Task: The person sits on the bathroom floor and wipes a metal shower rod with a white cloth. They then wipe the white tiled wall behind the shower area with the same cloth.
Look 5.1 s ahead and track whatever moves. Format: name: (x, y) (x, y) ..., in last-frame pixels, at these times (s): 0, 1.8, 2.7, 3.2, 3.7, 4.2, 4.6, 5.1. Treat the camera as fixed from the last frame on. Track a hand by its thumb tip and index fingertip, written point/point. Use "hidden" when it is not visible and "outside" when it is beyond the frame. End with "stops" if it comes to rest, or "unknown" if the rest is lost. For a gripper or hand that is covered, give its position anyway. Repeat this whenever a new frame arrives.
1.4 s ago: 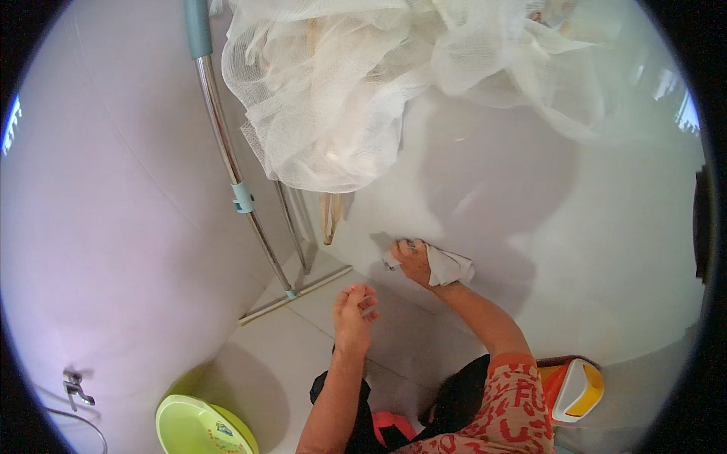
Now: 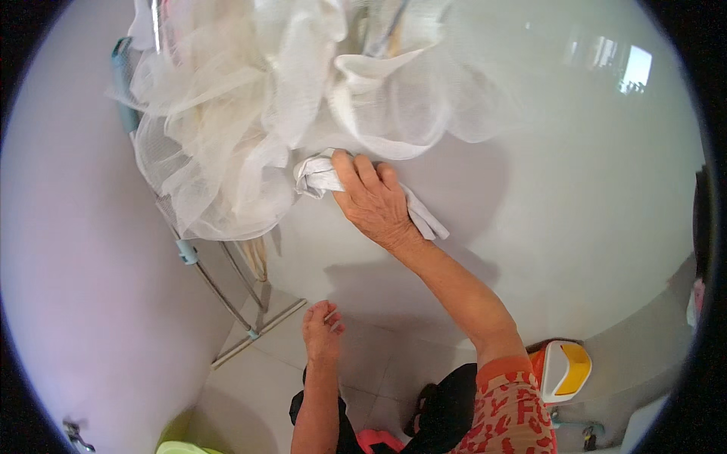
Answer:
white cleaning cloth: (358, 187) (626, 166) (634, 120) (664, 183) (654, 140) (679, 199) (677, 179) (687, 191)
left hand: (324, 305)/(325, 304) (362, 303)/(362, 303) (357, 301)/(357, 301) (357, 303)/(357, 303) (448, 290)/(452, 282) (563, 234)/(583, 207) (571, 236)/(589, 205) (572, 236)/(582, 201)
right hand: (347, 188)/(348, 183) (628, 161)/(635, 154) (633, 104)/(636, 97) (666, 175)/(671, 167) (650, 134)/(650, 130) (677, 192)/(684, 184) (675, 174)/(679, 167) (683, 189)/(690, 178)

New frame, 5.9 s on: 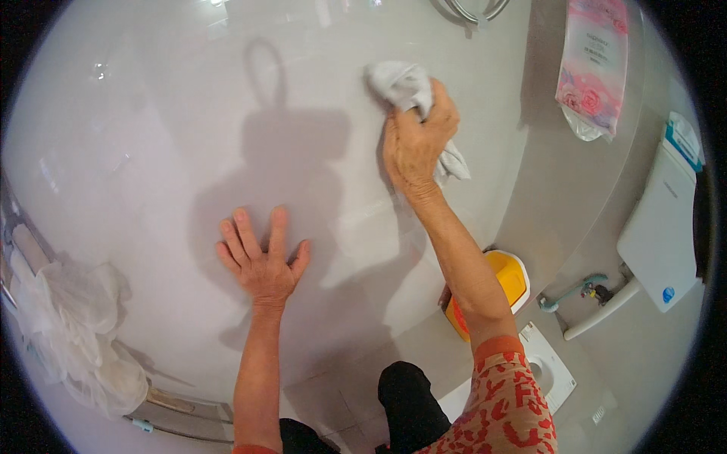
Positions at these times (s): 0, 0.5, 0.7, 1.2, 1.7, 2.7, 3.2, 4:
white cleaning cloth: (409, 100) (460, 75) (479, 70) (525, 115) (463, 108) (517, 125) (499, 211) (452, 142)
left hand: (305, 240)/(277, 210) (297, 243)/(266, 214) (291, 246)/(259, 216) (290, 248)/(257, 218) (296, 244)/(263, 216) (295, 247)/(259, 215) stops
right hand: (401, 111)/(402, 101) (449, 76)/(450, 63) (471, 72)/(474, 53) (520, 106)/(530, 94) (448, 118)/(457, 114) (503, 127)/(518, 116) (501, 197)/(508, 200) (444, 154)/(451, 140)

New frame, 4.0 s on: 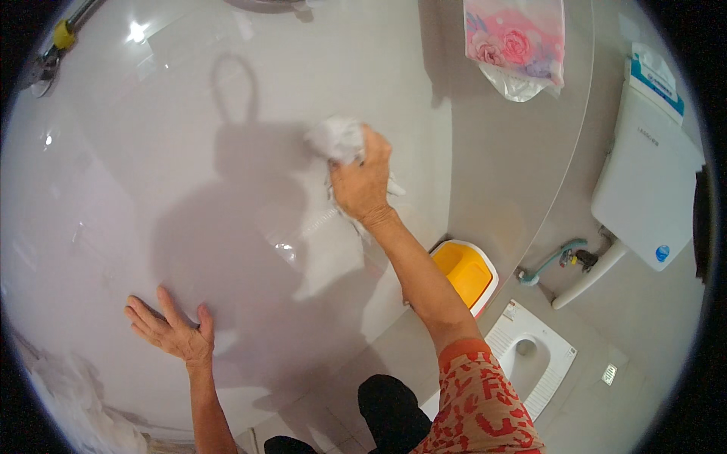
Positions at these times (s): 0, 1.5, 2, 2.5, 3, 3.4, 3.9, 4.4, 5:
white cleaning cloth: (344, 148) (351, 196) (418, 214) (407, 242) (254, 321) (372, 265) (319, 282) (281, 218) (226, 210)
left hand: (200, 302)/(157, 286) (200, 302)/(157, 286) (197, 305)/(155, 288) (199, 304)/(156, 286) (201, 299)/(161, 281) (202, 297)/(164, 278) (205, 294)/(168, 276) (166, 316)/(132, 303) (172, 313)/(142, 297)
right hand: (338, 164)/(343, 145) (339, 217)/(349, 193) (407, 218)/(422, 204) (385, 250)/(402, 241) (270, 322)/(260, 310) (355, 277)/(370, 256) (299, 302)/(314, 277) (280, 231)/(278, 210) (227, 239)/(221, 210)

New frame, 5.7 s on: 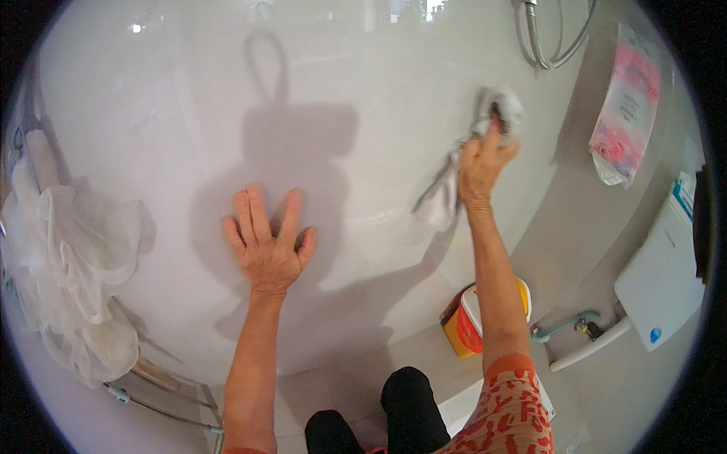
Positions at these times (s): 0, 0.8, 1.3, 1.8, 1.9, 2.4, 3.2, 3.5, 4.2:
white cleaning cloth: (483, 136) (267, 139) (470, 99) (468, 160) (421, 159) (413, 35) (418, 240) (486, 242) (363, 149)
left hand: (308, 225)/(292, 192) (310, 229)/(285, 203) (298, 225)/(279, 202) (303, 223)/(285, 202) (301, 225)/(282, 203) (309, 226)/(290, 204) (302, 222)/(290, 199) (302, 231)/(294, 198) (255, 222)/(214, 192)
right hand: (470, 141)/(487, 116) (278, 162)/(278, 152) (460, 104)/(472, 82) (452, 167)/(472, 147) (412, 177)/(424, 157) (403, 58)/(401, 35) (397, 209)/(390, 177) (487, 211)/(478, 175) (339, 165)/(316, 148)

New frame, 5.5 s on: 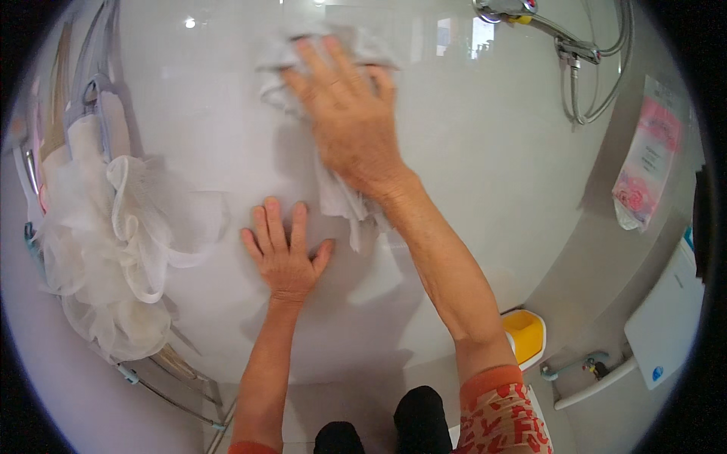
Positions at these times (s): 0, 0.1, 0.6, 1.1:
white cleaning cloth: (329, 96) (329, 100) (490, 98) (530, 196)
left hand: (327, 238)/(296, 205) (324, 239)/(294, 206) (320, 241)/(286, 207) (314, 240)/(281, 207)
right hand: (322, 101)/(301, 80) (326, 114)/(301, 99) (503, 95)/(489, 54) (543, 182)/(556, 157)

